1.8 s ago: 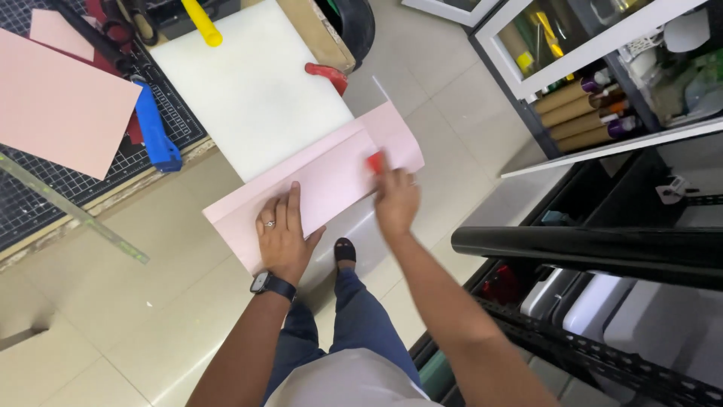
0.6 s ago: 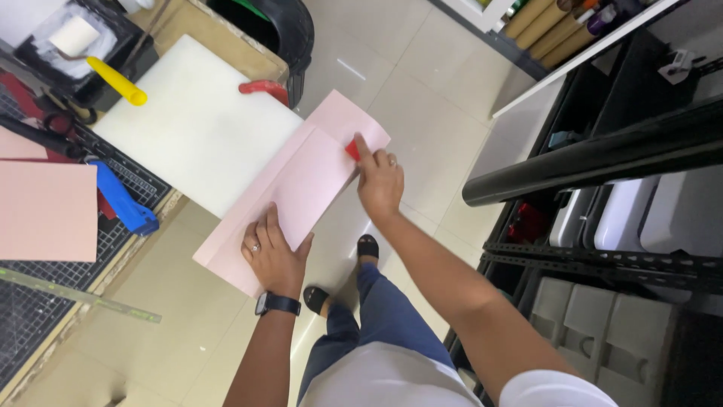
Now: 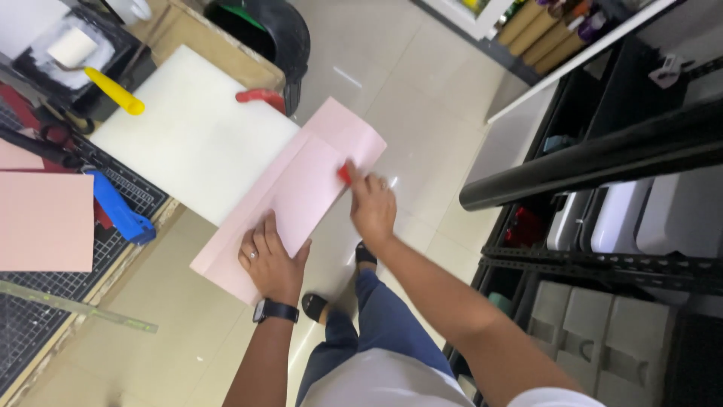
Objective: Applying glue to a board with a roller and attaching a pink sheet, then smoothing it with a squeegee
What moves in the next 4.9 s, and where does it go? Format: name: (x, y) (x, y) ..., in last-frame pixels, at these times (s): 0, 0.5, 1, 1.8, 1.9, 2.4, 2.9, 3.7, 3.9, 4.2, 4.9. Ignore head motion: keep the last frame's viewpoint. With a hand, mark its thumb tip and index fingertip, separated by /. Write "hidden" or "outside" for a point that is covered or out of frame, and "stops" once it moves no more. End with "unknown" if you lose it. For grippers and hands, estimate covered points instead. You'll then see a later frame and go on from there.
red squeegee: (345, 174) (337, 174) (343, 154) (309, 213) (328, 185) (340, 172) (293, 238) (344, 160) (326, 192) (341, 168) (339, 151)
right hand: (354, 187)/(345, 163) (349, 192)/(336, 168) (349, 180)/(339, 161) (334, 216)/(317, 198) (346, 193)/(334, 178) (342, 196)/(332, 178) (322, 234)/(297, 220) (350, 185)/(338, 162) (345, 197)/(331, 176) (354, 182)/(345, 158) (344, 176)/(336, 155)

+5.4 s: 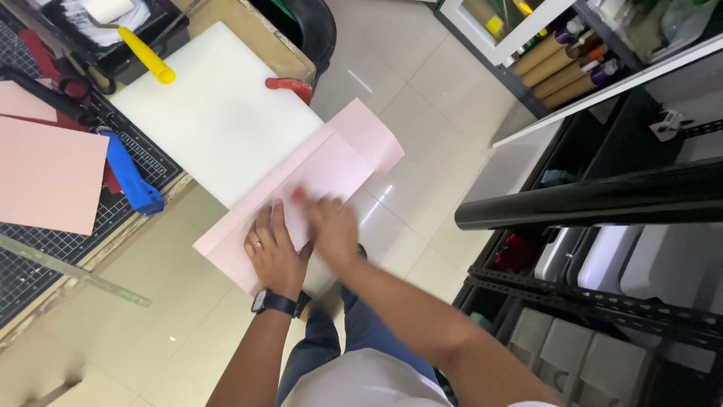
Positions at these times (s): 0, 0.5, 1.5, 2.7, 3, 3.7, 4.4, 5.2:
red squeegee: (299, 197) (298, 173) (293, 223) (402, 150) (380, 157) (342, 134) (356, 169) (316, 166)
left hand: (309, 228)/(278, 200) (308, 229)/(266, 197) (309, 235)/(262, 196) (343, 194)/(348, 171) (342, 147)/(353, 139) (339, 117)/(338, 129) (347, 208)/(325, 175) (339, 210)/(302, 179)
right hand: (318, 210)/(307, 192) (322, 191)/(314, 172) (317, 229)/(305, 214) (401, 161)/(410, 133) (385, 163)/(381, 149) (355, 132)/(350, 133) (363, 163)/(353, 163) (331, 163)/(320, 163)

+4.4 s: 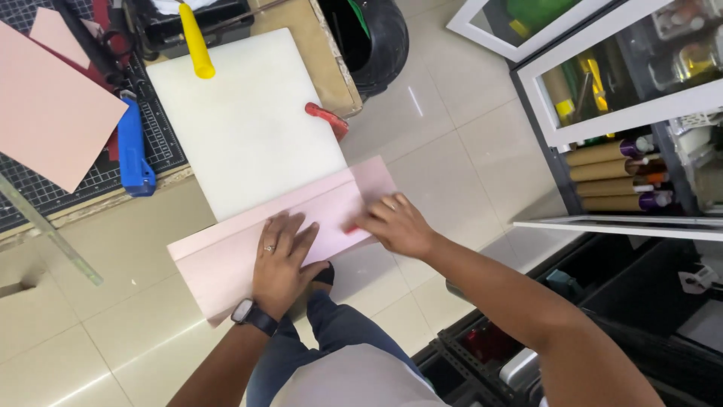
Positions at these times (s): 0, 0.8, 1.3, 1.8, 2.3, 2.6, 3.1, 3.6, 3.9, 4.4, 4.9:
red squeegee: (352, 228) (314, 209) (302, 209) (327, 245) (342, 228) (295, 258) (342, 229) (346, 228) (346, 234) (390, 229) (353, 227)
board covered with pink sheet: (290, 237) (289, 234) (289, 240) (287, 236) (287, 233) (284, 234) (286, 230) (270, 236) (294, 242) (314, 224) (314, 217)
left hand: (328, 263)/(318, 225) (319, 261)/(293, 220) (317, 261)/(287, 220) (316, 261)/(287, 219) (314, 261)/(286, 220) (306, 255)/(283, 220) (285, 275)/(269, 228) (238, 302)/(177, 257) (260, 291)/(196, 249) (272, 285)/(217, 240) (267, 290)/(220, 240)
right hand: (361, 226)/(352, 221) (330, 212)/(320, 207) (317, 211)/(312, 208) (338, 237)/(332, 233) (356, 233)/(352, 211) (315, 263)/(308, 241) (345, 245)/(347, 224) (338, 244)/(344, 226) (344, 244)/(356, 236) (377, 243)/(388, 229) (343, 247)/(350, 233)

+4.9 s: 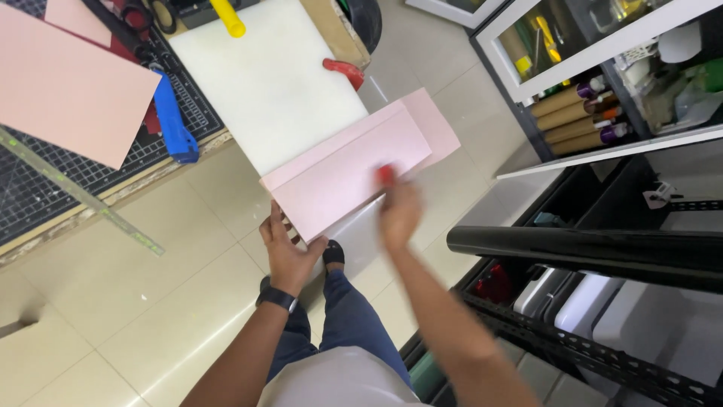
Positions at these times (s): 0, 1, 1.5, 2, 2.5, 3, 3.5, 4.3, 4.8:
red squeegee: (385, 175) (367, 165) (338, 180) (280, 210) (334, 169) (368, 140) (286, 189) (384, 126) (308, 174)
left hand: (324, 240)/(271, 203) (291, 227)/(275, 206) (284, 220)/(277, 205) (277, 214)/(276, 204) (267, 215)/(272, 205) (271, 211)/(275, 203) (270, 208)/(275, 201) (270, 207)/(273, 204) (261, 210)/(274, 202)
right hand: (380, 194)/(384, 181) (366, 190)/(364, 170) (338, 212)/(340, 184) (307, 232)/(297, 199) (351, 192)/(347, 176) (361, 164)/(365, 143) (309, 204)/(302, 179) (377, 149)/(380, 137) (323, 191)/(318, 171)

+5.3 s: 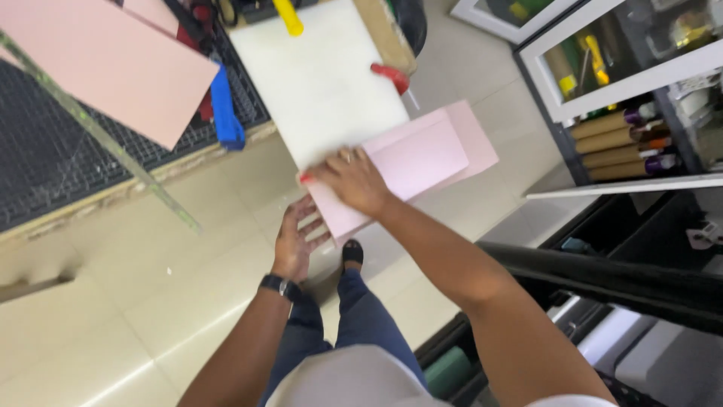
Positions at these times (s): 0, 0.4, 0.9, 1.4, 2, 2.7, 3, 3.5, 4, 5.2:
red squeegee: (307, 177) (322, 182) (337, 198) (337, 192) (331, 181) (321, 203) (350, 217) (443, 162) (452, 158) (340, 107)
left hand: (293, 203)/(310, 193) (295, 203)/(310, 194) (299, 206)/(310, 195) (299, 206)/(309, 194) (298, 208)/(309, 195) (296, 207)/(309, 195) (300, 207)/(310, 195) (308, 206)/(310, 197) (318, 204)/(311, 196) (329, 190)/(306, 191)
right hand: (322, 179)/(313, 172) (337, 187)/(328, 180) (349, 199)/(342, 193) (351, 195)/(344, 190) (344, 183)/(338, 178) (335, 200)/(325, 196) (370, 218)/(359, 205) (430, 172)/(445, 169) (439, 168)/(446, 174) (444, 124)/(449, 115)

